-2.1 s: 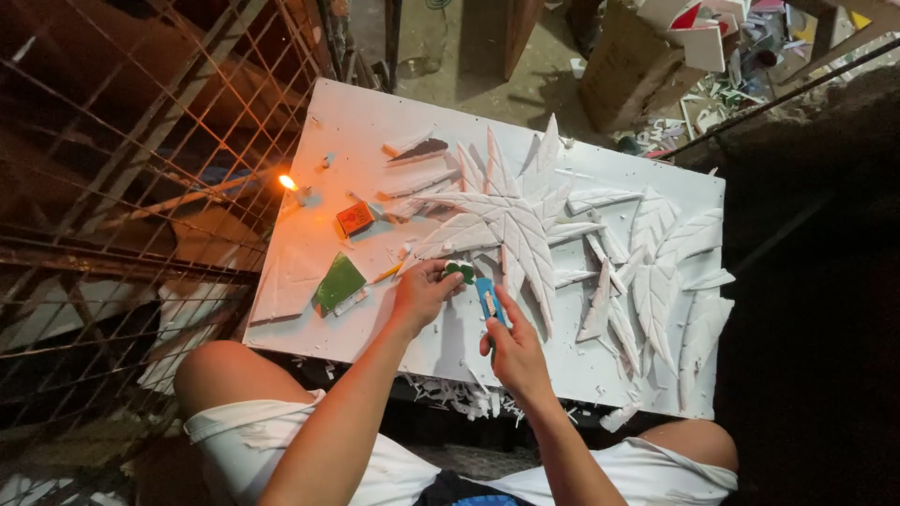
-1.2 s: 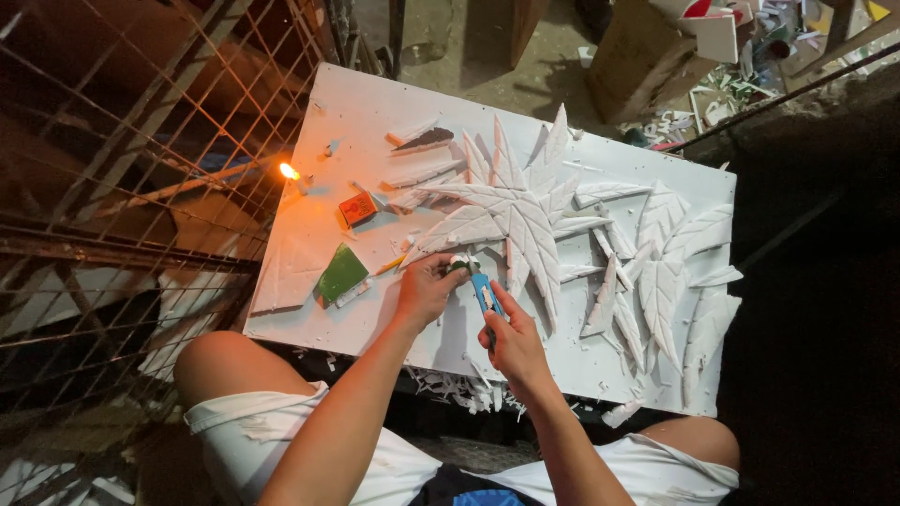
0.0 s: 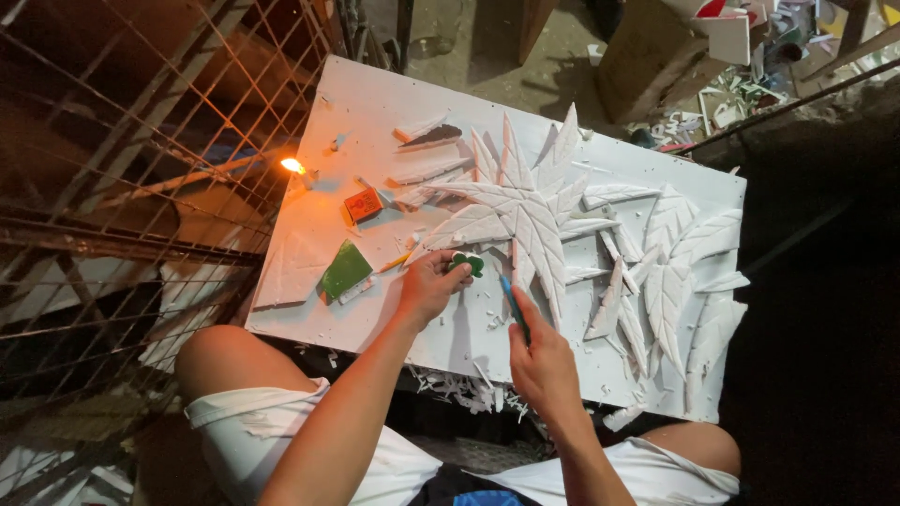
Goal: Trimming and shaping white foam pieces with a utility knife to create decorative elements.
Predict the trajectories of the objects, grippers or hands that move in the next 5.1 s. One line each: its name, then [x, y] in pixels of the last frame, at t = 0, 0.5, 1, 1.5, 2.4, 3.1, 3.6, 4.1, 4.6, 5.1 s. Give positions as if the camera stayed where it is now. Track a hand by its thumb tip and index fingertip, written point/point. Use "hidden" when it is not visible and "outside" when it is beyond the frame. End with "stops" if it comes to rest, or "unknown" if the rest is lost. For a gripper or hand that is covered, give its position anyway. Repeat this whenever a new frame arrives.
blue utility knife: [510, 297] [487, 284] [484, 281] [483, 280] [489, 288] [489, 288] [505, 301] [495, 292] [494, 289] [505, 293]
right hand: [515, 334]/[513, 291] [498, 320]/[490, 283] [500, 320]/[491, 282] [495, 314]/[487, 278] [489, 312]/[487, 280] [490, 312]/[488, 286] [510, 329]/[507, 301] [500, 314]/[498, 285] [499, 313]/[496, 287] [508, 317]/[504, 288]

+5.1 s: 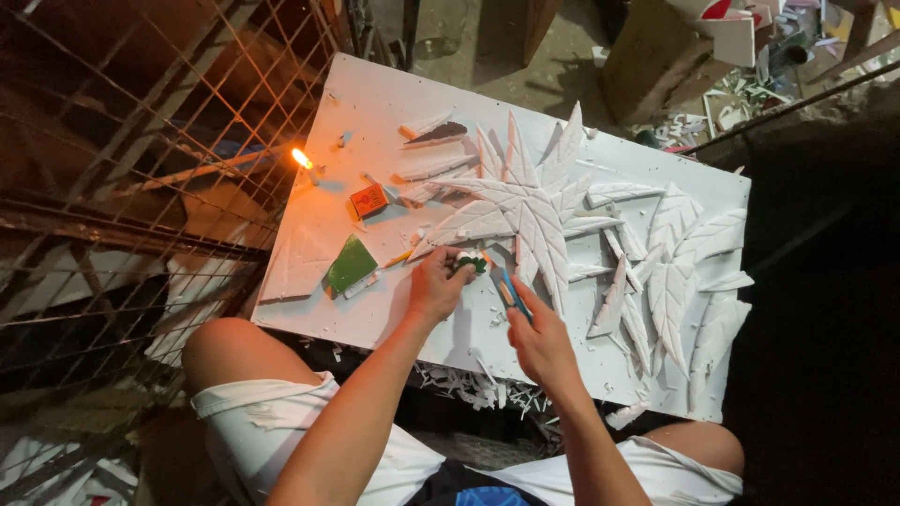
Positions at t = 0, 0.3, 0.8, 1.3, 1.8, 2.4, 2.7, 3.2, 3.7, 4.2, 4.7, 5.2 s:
blue utility knife: [510, 291] [529, 342] [529, 279] [556, 277] [558, 272] [556, 269] [536, 266] [522, 284] [504, 293] [503, 293] [499, 283] [507, 289]
small green scalloped foam piece: [470, 263] [473, 263] [493, 281] [515, 282] [517, 277] [514, 279] [490, 274] [476, 262] stops
left hand: [473, 267]/[467, 254] [467, 268]/[467, 251] [486, 283]/[488, 269] [498, 301]/[486, 306] [486, 274]/[488, 243] [490, 294]/[469, 308] [488, 280]/[482, 265] [476, 270]/[473, 256] [476, 269]/[472, 257] [478, 268]/[471, 255] [478, 270]/[472, 257] [479, 271]/[474, 262]
right hand: [513, 314]/[509, 286] [528, 369]/[528, 335] [499, 289]/[509, 293] [526, 287]/[532, 292] [529, 283]/[535, 287] [526, 283]/[531, 285] [508, 279]/[516, 282] [520, 306]/[520, 280] [507, 315]/[505, 280] [500, 320]/[503, 284] [512, 318]/[501, 281] [510, 307]/[504, 279]

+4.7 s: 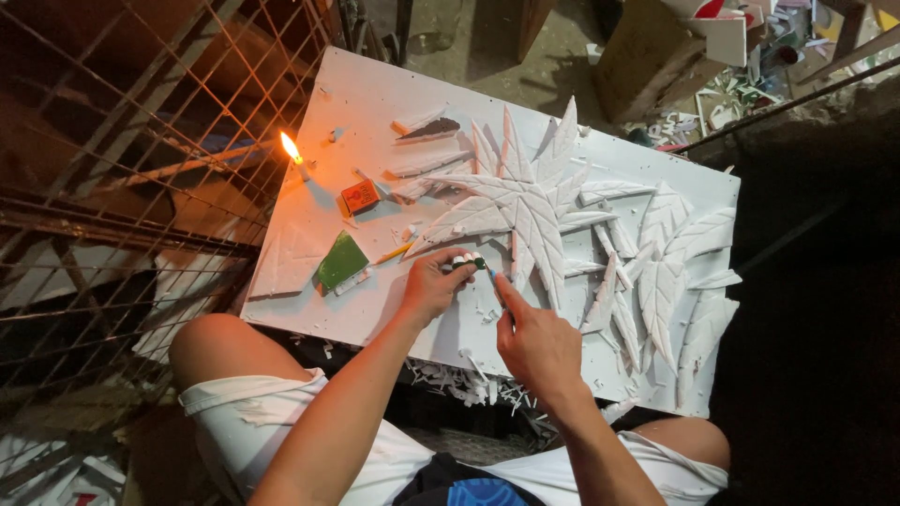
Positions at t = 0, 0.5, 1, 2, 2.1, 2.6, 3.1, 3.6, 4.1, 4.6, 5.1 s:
blue utility knife: [496, 282] [504, 288] [502, 287] [497, 291] [498, 292] [500, 290] [499, 290] [509, 308] [531, 305] [496, 297] [492, 297]
right hand: [509, 318]/[498, 280] [507, 307]/[501, 278] [505, 306]/[499, 276] [502, 306]/[500, 276] [503, 306]/[502, 277] [506, 306]/[502, 278] [507, 303]/[500, 276] [515, 318]/[512, 293] [531, 322]/[524, 308] [500, 313]/[504, 282] [498, 311]/[498, 282]

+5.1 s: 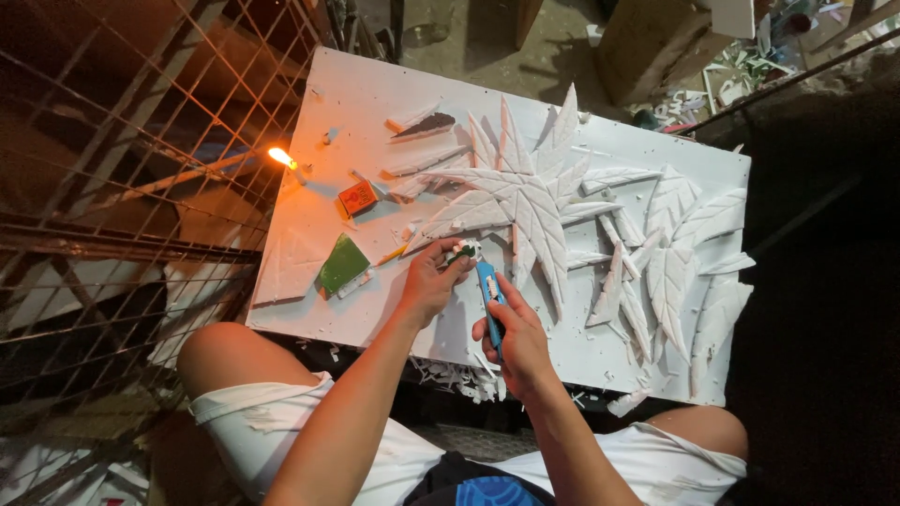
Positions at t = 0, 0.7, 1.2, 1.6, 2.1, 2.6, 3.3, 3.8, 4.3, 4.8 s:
blue utility knife: [491, 290] [491, 283] [518, 291] [515, 338] [496, 334] [497, 325] [532, 303] stops
small green scalloped foam piece: [463, 250] [458, 254] [465, 254] [467, 259] [463, 260] [470, 255] [500, 254] [517, 250] [513, 245] [515, 237]
left hand: [468, 259]/[462, 242] [469, 263]/[466, 246] [468, 258]/[465, 246] [451, 250]/[467, 246] [445, 249]/[467, 249] [463, 265]/[459, 254] [464, 256]/[453, 261] [455, 251]/[453, 228] stops
right hand: [497, 304]/[497, 274] [498, 294]/[497, 267] [519, 309]/[521, 289] [509, 353]/[513, 334] [509, 358]/[506, 323] [502, 314]/[509, 297] [496, 271]/[507, 245] [505, 267]/[518, 235] [514, 256]/[521, 232] [520, 249]/[525, 226]

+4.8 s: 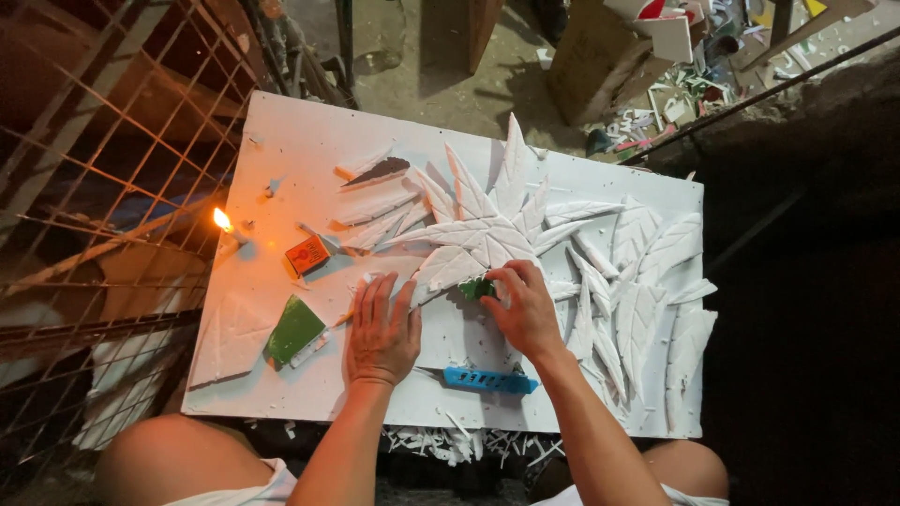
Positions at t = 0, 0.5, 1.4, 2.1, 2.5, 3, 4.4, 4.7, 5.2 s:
right hand: [483, 299]/[487, 275] [484, 297]/[482, 275] [458, 313]/[486, 280] [478, 293]/[481, 306] [477, 292]/[481, 303] [485, 320]/[480, 323] [466, 302]/[488, 306] [484, 292]/[491, 299] [477, 293]/[483, 298]

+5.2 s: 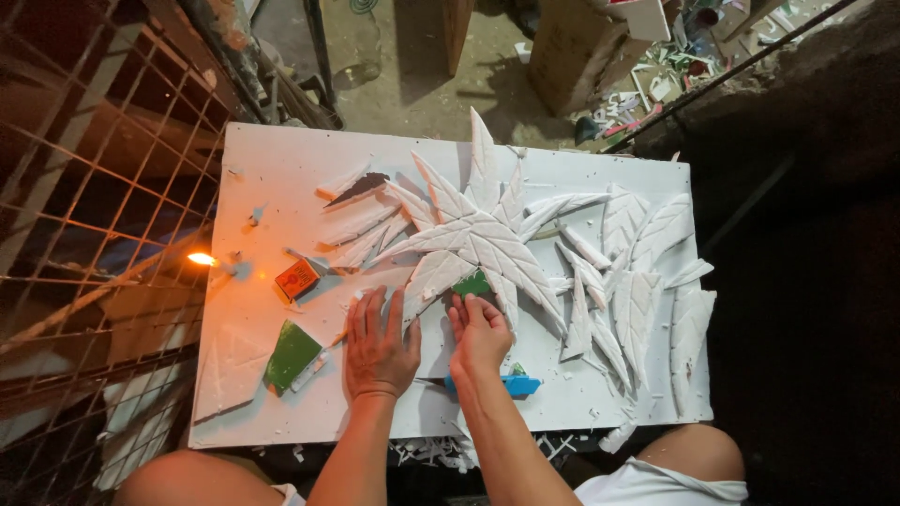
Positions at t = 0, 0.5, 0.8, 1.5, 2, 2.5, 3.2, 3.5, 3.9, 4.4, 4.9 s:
blue utility knife: [512, 385] [512, 385] [512, 385] [512, 385] [512, 385] [512, 385] [512, 385] [473, 390] [492, 401] [462, 357] [453, 370]
small green scalloped foam piece: [472, 284] [470, 284] [471, 284] [451, 315] [458, 314] [495, 345] [493, 375] [439, 363] [414, 328] [422, 324] [422, 321]
left hand: [415, 319]/[403, 291] [415, 318]/[403, 292] [414, 317]/[401, 291] [414, 317]/[399, 288] [417, 317]/[402, 286] [426, 337]/[426, 310] [455, 360]/[456, 343] [439, 353]/[439, 344] [423, 336]/[419, 316] stops
right hand: [470, 296]/[477, 300] [470, 304]/[477, 295] [471, 309]/[480, 296] [433, 308]/[440, 317] [452, 322]/[460, 294] [471, 352]/[494, 327] [476, 392]/[494, 359] [461, 409]/[473, 356] [503, 421]/[498, 395] [464, 365]/[449, 361] [464, 370]/[459, 340]

